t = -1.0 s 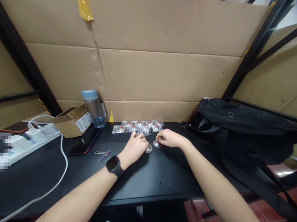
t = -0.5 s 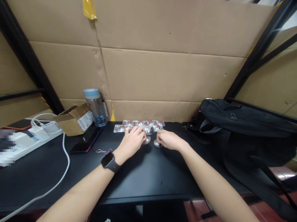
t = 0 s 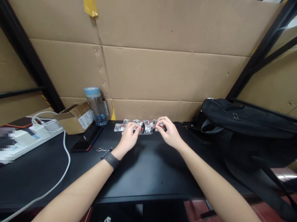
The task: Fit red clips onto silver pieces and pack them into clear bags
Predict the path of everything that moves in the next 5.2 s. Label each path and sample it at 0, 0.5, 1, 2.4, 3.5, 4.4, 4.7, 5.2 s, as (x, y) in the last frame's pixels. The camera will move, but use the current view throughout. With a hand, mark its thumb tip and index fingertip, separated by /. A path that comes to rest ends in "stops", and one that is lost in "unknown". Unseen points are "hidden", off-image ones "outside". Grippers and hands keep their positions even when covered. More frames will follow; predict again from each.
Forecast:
round silver piece with red clip: (141, 128) (145, 132) (148, 133) (156, 138) hidden (147, 134) (147, 133) (149, 138)
round silver piece: (156, 125) (148, 132) (149, 133) (157, 138) hidden (147, 134) (148, 133) (149, 138)
left hand: (140, 127)/(141, 129) (145, 131)/(146, 134) (144, 133)/(145, 136) (146, 149)/(154, 146) (143, 153)/(151, 148) (143, 137)/(141, 138) (142, 135)/(140, 129) (146, 141)/(147, 136)
right hand: (158, 126)/(157, 128) (149, 132)/(149, 132) (146, 139)/(146, 130) (154, 143)/(153, 139) (148, 135)/(149, 129) (153, 136)/(154, 137) (153, 135)/(154, 129) (153, 143)/(147, 135)

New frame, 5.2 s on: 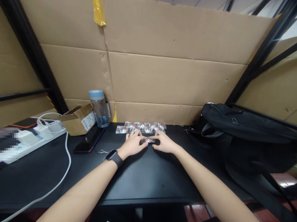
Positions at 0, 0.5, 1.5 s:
round silver piece with red clip: (150, 141) (149, 139) (168, 131)
round silver piece: (150, 141) (149, 139) (169, 131)
small clear plastic bag: (149, 141) (148, 140) (168, 131)
right hand: (153, 146)/(148, 138) (153, 137)/(149, 136) (173, 129)/(169, 127)

